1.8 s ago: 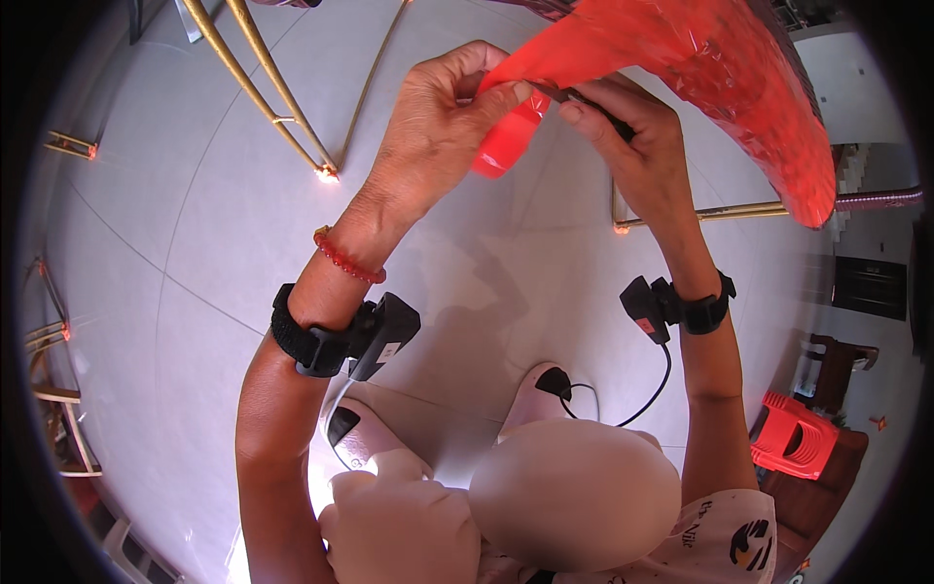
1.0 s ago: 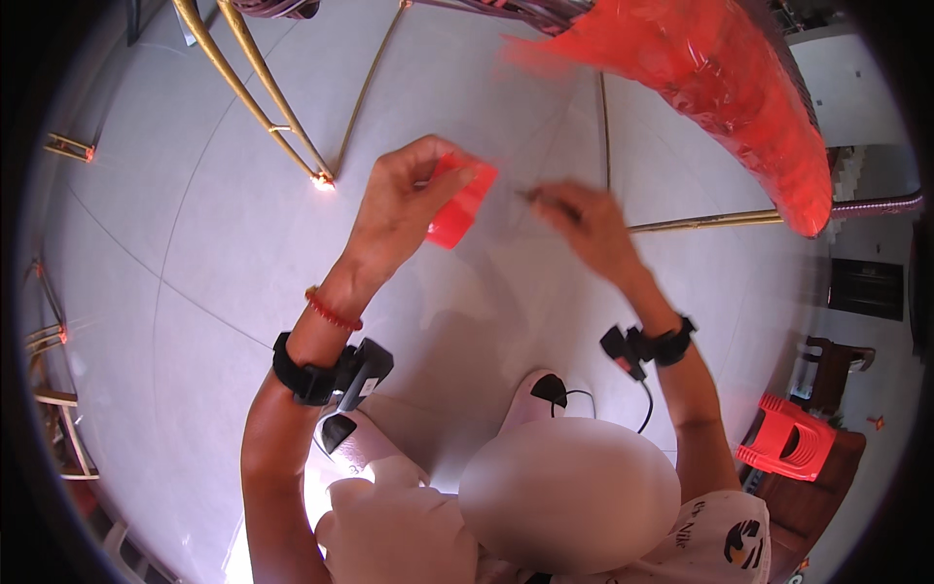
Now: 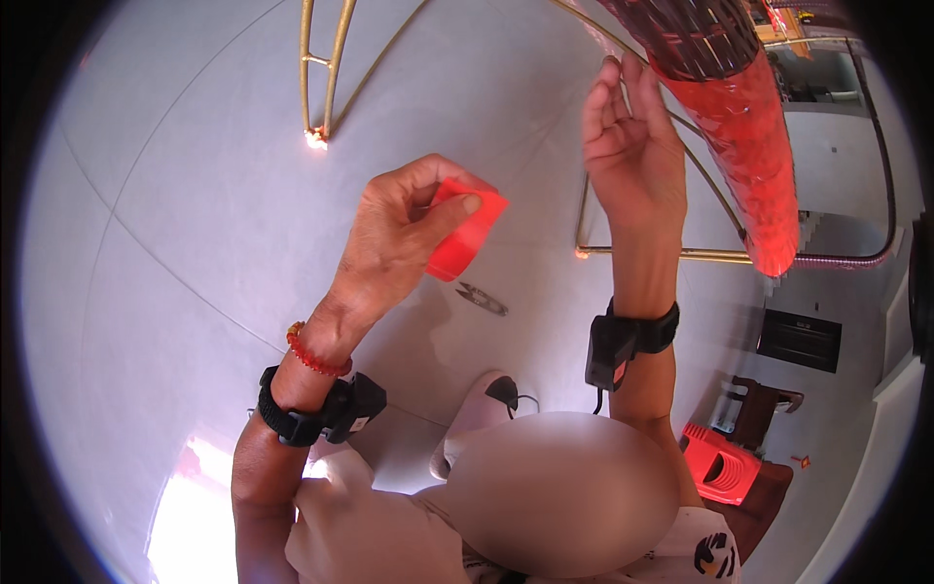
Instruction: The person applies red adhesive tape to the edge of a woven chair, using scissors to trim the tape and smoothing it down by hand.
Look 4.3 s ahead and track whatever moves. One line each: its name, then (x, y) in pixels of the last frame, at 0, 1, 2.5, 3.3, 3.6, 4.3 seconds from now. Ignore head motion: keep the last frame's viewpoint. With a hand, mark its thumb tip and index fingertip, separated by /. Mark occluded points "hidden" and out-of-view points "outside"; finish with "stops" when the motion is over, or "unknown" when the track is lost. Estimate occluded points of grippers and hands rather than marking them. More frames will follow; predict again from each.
red tape roll: (465, 217) (462, 216) (409, 221) (498, 249) (490, 254) (525, 231)
right hand: (644, 84)/(633, 61) (570, 156)/(570, 81) (659, 166)/(651, 124) (540, 246)/(551, 195) (514, 225)/(526, 210) (599, 215)/(617, 221)

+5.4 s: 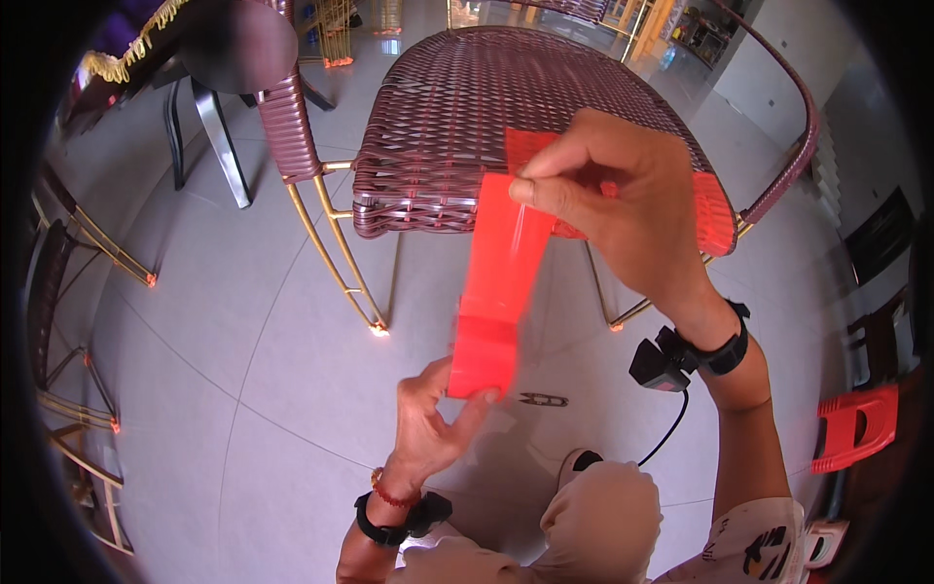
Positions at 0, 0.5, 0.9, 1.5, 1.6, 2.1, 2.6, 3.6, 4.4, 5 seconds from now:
red tape roll: (483, 355) (457, 354) (461, 361) (460, 366) (460, 369) (461, 361) (464, 352) (464, 342) (460, 315) (452, 298)
left hand: (493, 388)/(493, 371) (469, 336)/(468, 354) (467, 347)/(472, 361) (466, 353)/(472, 364) (462, 355)/(469, 365) (462, 353)/(468, 362) (467, 339)/(473, 349) (466, 333)/(466, 339) (464, 304)/(468, 312) (460, 285)/(417, 255)
right hand: (528, 192)/(541, 187) (510, 150)/(524, 146) (500, 58)/(498, 61) (483, 95)/(482, 95) (483, 92)/(483, 89) (489, 112)/(490, 108) (491, 124)/(497, 117) (512, 197)/(511, 144) (476, 291)/(459, 234) (549, 421)/(542, 395)

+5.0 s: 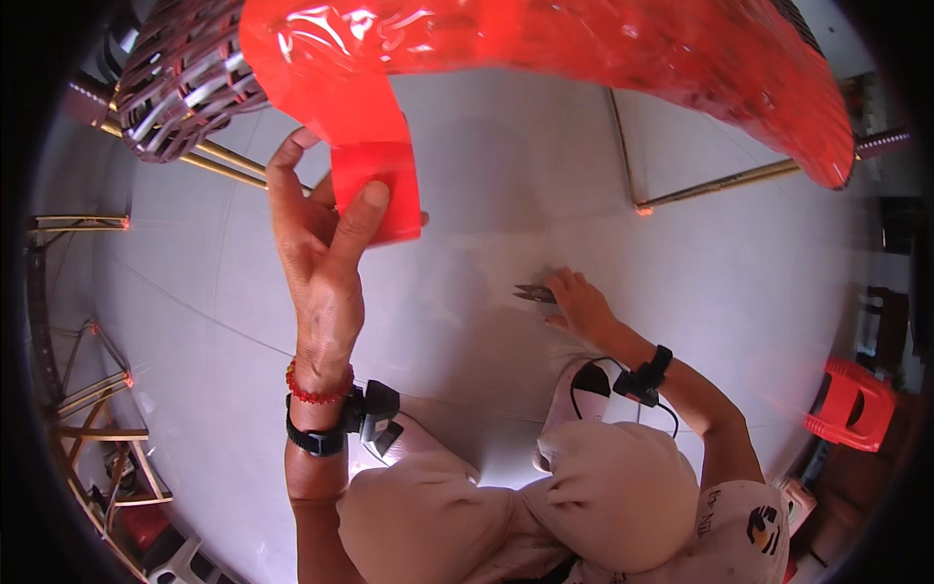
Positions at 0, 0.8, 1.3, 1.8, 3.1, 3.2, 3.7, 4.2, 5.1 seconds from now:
red tape roll: (376, 193) (407, 189) (414, 192) (415, 194) (368, 252) (353, 271) (348, 287) (352, 291) (353, 311)
small dark scissors: (540, 295) (511, 173) (463, 159) (444, 151) (512, 243) (518, 283) (515, 309) stops
left hand: (382, 174)/(322, 129) (407, 155)/(395, 118) (398, 147)/(402, 131) (401, 145)/(408, 133) (362, 226)/(364, 219) (340, 244)/(342, 237) (328, 265)/(329, 257) (338, 265)/(342, 262) (339, 290)/(339, 285)
right hand: (553, 316)/(548, 284) (545, 177)/(530, 163) (488, 166)/(491, 140) (473, 159)/(480, 137) (513, 251)/(519, 233) (526, 294)/(527, 274) (419, 147)/(417, 69) outside outside

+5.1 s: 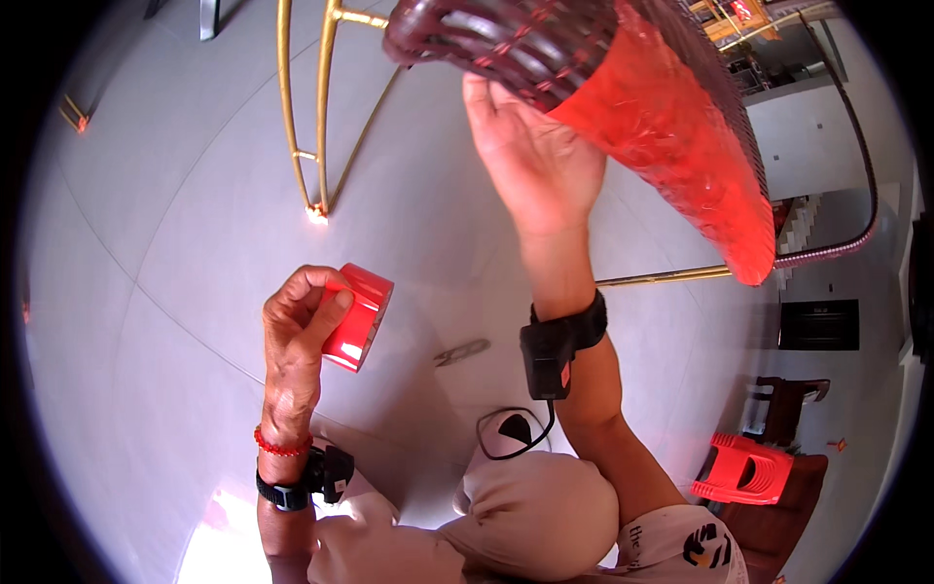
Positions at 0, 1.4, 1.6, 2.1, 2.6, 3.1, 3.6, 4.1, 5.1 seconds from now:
red tape roll: (355, 317) (385, 304) (374, 326) (425, 312) (425, 317) (407, 298) (408, 275) (402, 321) (396, 311)
left hand: (345, 291)/(346, 285) (389, 302)/(396, 259) (382, 310)/(348, 235) (418, 330)/(405, 298) (430, 295)/(427, 294) (437, 281)/(429, 277) (418, 284)/(411, 276) (421, 296)/(414, 301) (412, 281)/(404, 291)
right hand: (598, 69)/(561, 24) (402, 277)/(407, 265) (381, 297)/(389, 295) (465, 242)/(485, 247) (520, 235)/(539, 237) (663, 8)/(667, 10) outside outside outside

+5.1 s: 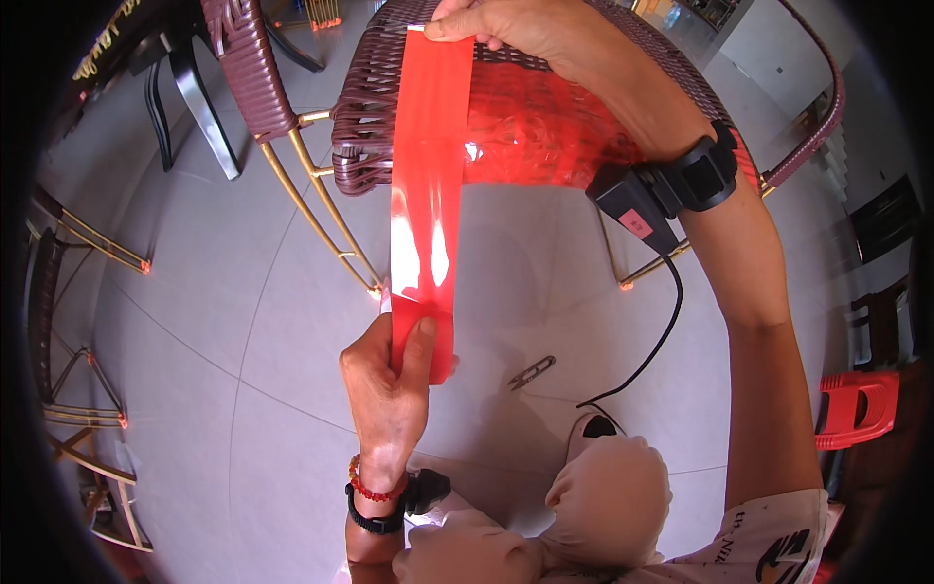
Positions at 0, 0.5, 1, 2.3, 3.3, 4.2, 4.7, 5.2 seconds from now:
red tape roll: (423, 342) (422, 317) (423, 297) (427, 283) (422, 247) (427, 258) stops
small dark scissors: (531, 371) (531, 371) (531, 371) (531, 371) (531, 391) (493, 227) (470, 223) (466, 228)
left hand: (424, 318)/(429, 328) (423, 296)/(427, 309) (423, 273)/(431, 297) (423, 263)/(431, 279) (426, 216)/(409, 201) (430, 230)/(428, 220) (435, 229)/(436, 221) (434, 231)/(435, 224)
right hand: (438, 31)/(434, 32) (440, 56)/(442, 51) (461, 42)/(483, 4) (410, 265)/(402, 134) (538, 396)/(519, 380) (484, 240)/(492, 224) (462, 235)/(471, 224) (455, 235)/(462, 225)

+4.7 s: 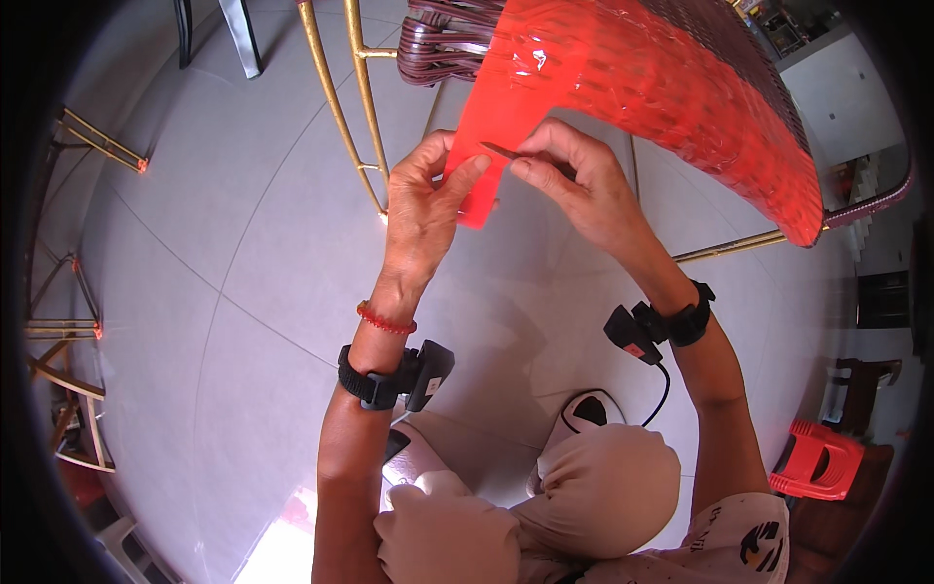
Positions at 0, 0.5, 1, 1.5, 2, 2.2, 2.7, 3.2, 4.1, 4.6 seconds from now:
red tape roll: (471, 190) (471, 193) (438, 274) (436, 290) (435, 300) (435, 302) (414, 326) (418, 330) (418, 293) (442, 280)
small dark scissors: (528, 159) (524, 163) (532, 303) (551, 352) stops
left hand: (485, 156)/(488, 148) (483, 157)/(484, 150) (444, 256)/(448, 250) (442, 275)/(445, 272) (440, 284)/(446, 279) (442, 286)/(445, 281) (418, 317)/(418, 311) (417, 318)/(417, 312) (415, 278)/(413, 274) (449, 266)/(446, 262)
right hand: (515, 170)/(527, 161) (510, 168)/(518, 159) (528, 309)/(529, 285) (481, 134)/(508, 74) (503, 90)/(515, 63) (524, 62)/(539, 41) (546, 75)/(510, 52) (517, 55)/(481, 38) (711, 206)/(719, 183) (665, 112)/(690, 19)

